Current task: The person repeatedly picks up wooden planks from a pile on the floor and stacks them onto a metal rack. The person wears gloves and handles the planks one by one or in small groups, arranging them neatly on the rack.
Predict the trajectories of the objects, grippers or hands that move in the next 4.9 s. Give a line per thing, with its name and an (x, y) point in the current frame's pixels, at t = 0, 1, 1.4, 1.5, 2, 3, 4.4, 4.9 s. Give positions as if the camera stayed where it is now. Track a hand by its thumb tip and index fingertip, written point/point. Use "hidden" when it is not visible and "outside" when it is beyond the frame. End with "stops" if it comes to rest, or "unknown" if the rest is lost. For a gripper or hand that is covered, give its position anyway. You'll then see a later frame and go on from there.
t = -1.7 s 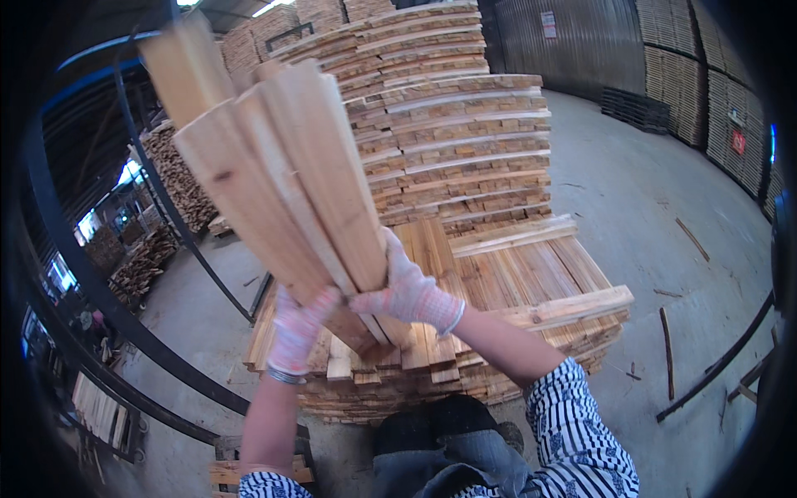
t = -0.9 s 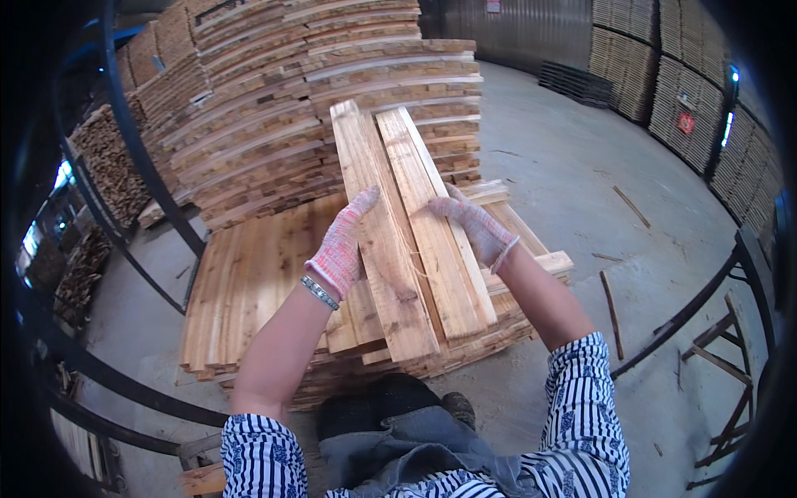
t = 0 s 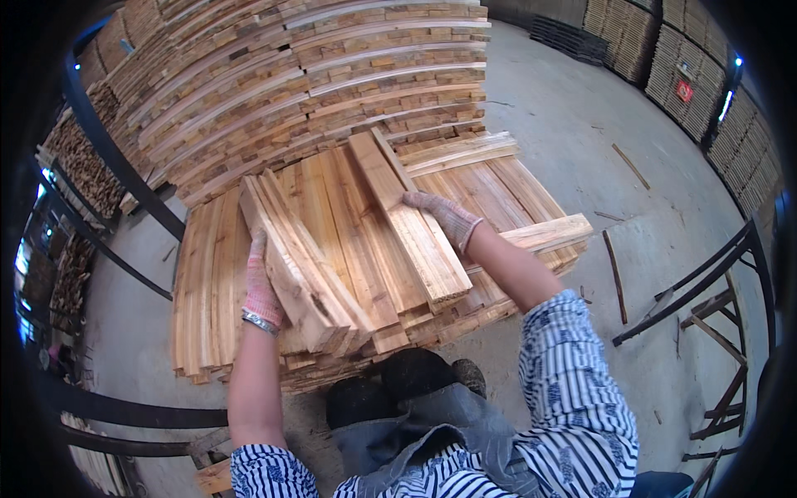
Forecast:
bundle of wooden planks: (303, 264) (304, 262) (301, 263) (305, 261) (373, 218) (451, 178) hidden hidden
left hand: (258, 230)/(289, 227) (263, 231)/(293, 228) (266, 232)/(297, 232) (271, 232)/(303, 235) (343, 204)/(350, 205) (328, 258)/(311, 238) (313, 457)/(311, 446) outside/(331, 495)
right hand: (409, 196)/(396, 207) (408, 215)/(422, 183) (443, 198)/(457, 183) (424, 207)/(443, 195) (369, 234)/(389, 203) (449, 185)/(444, 159) (343, 355)/(324, 343) outside/(269, 481)

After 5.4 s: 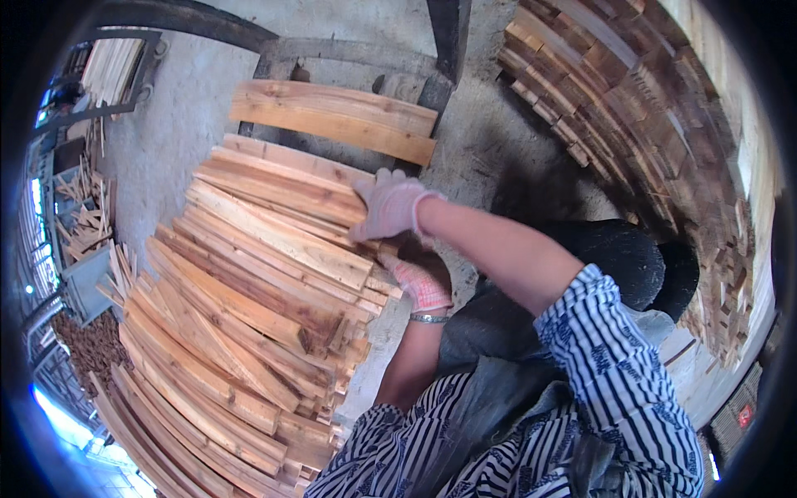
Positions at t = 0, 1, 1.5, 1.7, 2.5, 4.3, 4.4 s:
bundle of wooden planks: (289, 187) (299, 179) (308, 169) (306, 170) (390, 168) (543, 161) (593, 167)
single pale wooden plank: hidden hidden hidden hidden (387, 208) (426, 343) (466, 346)
left hand: (380, 251)/(392, 227) (362, 224)/(388, 201) (359, 217)/(356, 214) (354, 210)/(345, 208) (476, 223)/(442, 208) (481, 368)/(481, 233) (503, 382)/(508, 237)
right hand: (356, 236)/(367, 185) (352, 194)/(369, 153) (372, 149)/(398, 138) (368, 159)/(391, 139) (473, 179)/(475, 163) (593, 408)/(659, 263) (611, 416)/(684, 277)

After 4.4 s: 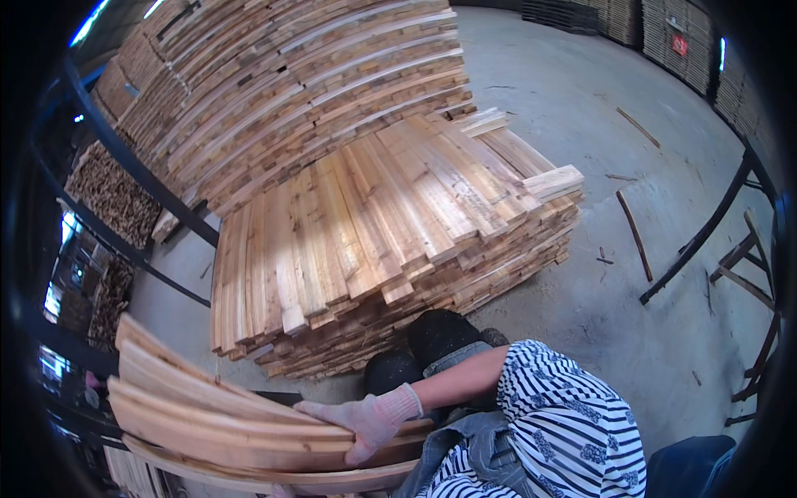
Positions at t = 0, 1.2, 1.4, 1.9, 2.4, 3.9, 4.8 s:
bundle of wooden planks: (255, 423) (272, 107) (331, 157) (368, 229) (369, 224) (364, 220) (386, 225)
single pale wooden plank: (268, 474) (264, 164) (331, 194) (351, 230) (362, 229) (367, 222) (387, 212)
left hand: (273, 475)/(267, 450) (302, 177)/(293, 152) (280, 160)/(302, 145) (313, 201)/(338, 199) (313, 197)/(340, 201) (322, 202)/(342, 205) (341, 196)/(369, 192)
right hand: (351, 459)/(298, 402) (337, 138)/(354, 79) (367, 99)/(367, 95) (466, 180)/(475, 149) (479, 135)/(477, 148) (462, 138)/(474, 113) (355, 187)/(376, 185)

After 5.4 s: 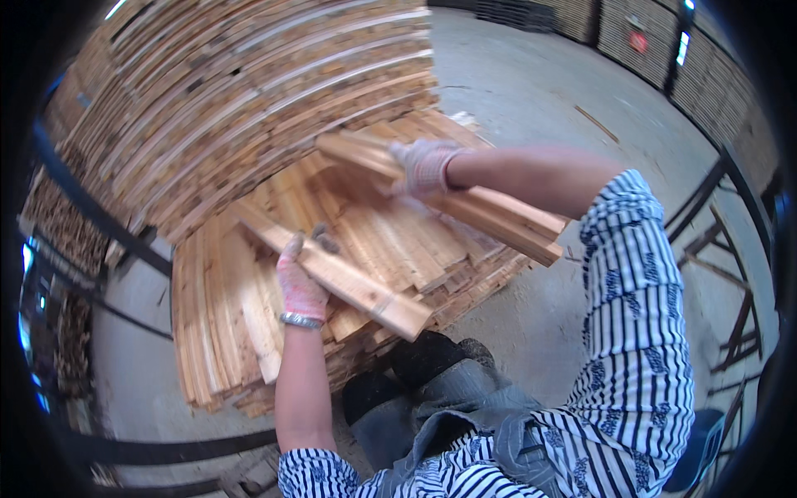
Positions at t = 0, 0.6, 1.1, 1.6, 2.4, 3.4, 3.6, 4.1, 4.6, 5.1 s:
bundle of wooden planks: (436, 197) (501, 155) (495, 166) (503, 133) (487, 151) stops
single pale wooden plank: (334, 274) (330, 275) (328, 271) (333, 267) (335, 267) (277, 428) (292, 433) (279, 384) (279, 411) outside
thin wooden strip: hidden hidden hidden hidden (566, 165) (528, 221) (542, 223) (552, 212) (436, 245) (316, 466)
left hand: (298, 237)/(320, 229) (294, 238)/(305, 232) (299, 234)/(310, 229) (303, 234)/(315, 231) (298, 225)/(325, 228) (235, 430)/(247, 406) (255, 433)/(265, 416) (248, 371)/(269, 384) (274, 376)/(274, 367) (295, 461)/(297, 450)
right hand: (397, 187)/(401, 147) (483, 130)/(479, 137) (482, 145)/(487, 143) (508, 145)/(495, 120) (560, 150)/(567, 140) (544, 198)/(553, 208) (558, 204)/(558, 205) (565, 200)/(580, 180) (458, 281)/(446, 210) (336, 471)/(303, 455)

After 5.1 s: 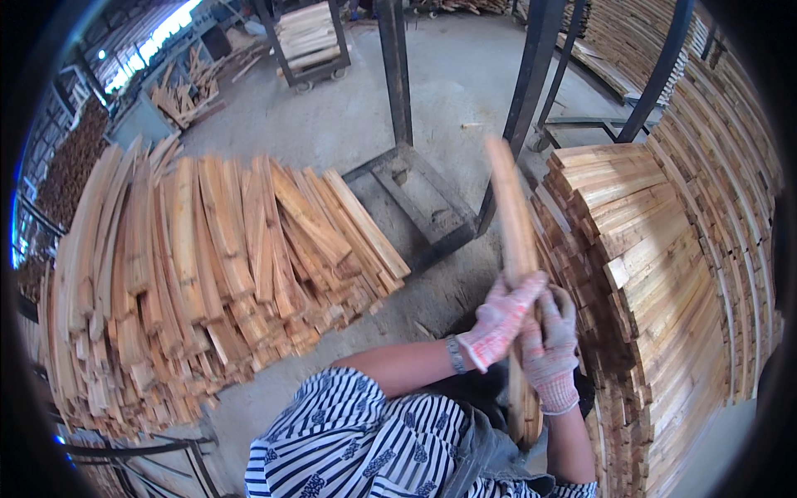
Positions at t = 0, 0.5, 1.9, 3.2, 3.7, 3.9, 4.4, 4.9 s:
single pale wooden plank: (521, 280) (390, 221) (380, 212) (358, 201) (358, 201) (358, 201) hidden hidden
thin wooden strip: (526, 299) (393, 226) (376, 214) hidden hidden hidden hidden hidden
metal cart loaded with planks: (199, 274) (199, 274) (199, 274) (199, 274) (199, 274) (199, 274) (96, 179) (83, 172)
left hand: (533, 277)/(532, 276) (389, 187)/(384, 197) (422, 228)/(413, 218) (501, 336)/(508, 315) (471, 345)/(472, 337) (414, 268)/(416, 261) (336, 253)/(331, 263) (376, 199)/(380, 193)
right hand: (530, 324)/(546, 291) (536, 396)/(554, 379) (534, 408)/(553, 394) (549, 405)/(547, 387) (599, 177)/(601, 130) unknown

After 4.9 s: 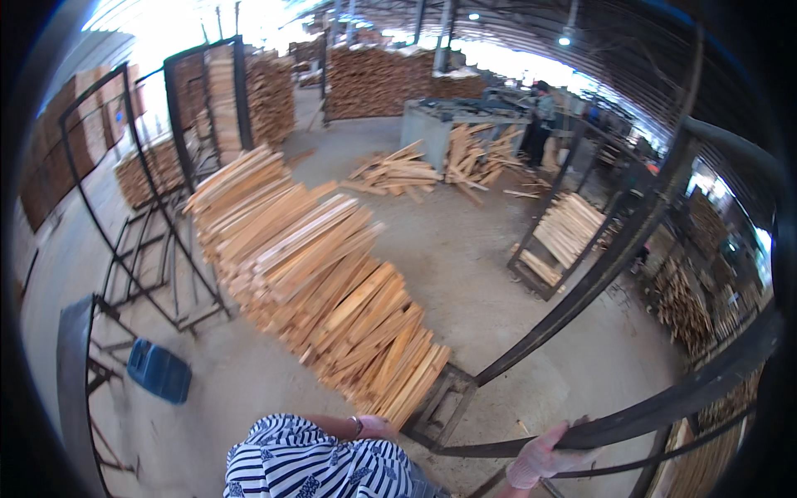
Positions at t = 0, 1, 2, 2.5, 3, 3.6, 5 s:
metal cart loaded with planks: (311, 284) (296, 299) (235, 335) (200, 386) (200, 367) (241, 323) (241, 323)
left hand: (381, 439)/(390, 436) (283, 435)/(280, 435) outside/(246, 497) outside outside (181, 481)/(183, 480) (68, 333)/(66, 339)
right hand: (567, 424)/(607, 437) (629, 371)/(611, 371) (570, 377)/(599, 372) (523, 465)/(558, 469) (428, 486)/(451, 480) (278, 484)/(287, 482) (154, 400)/(165, 396)

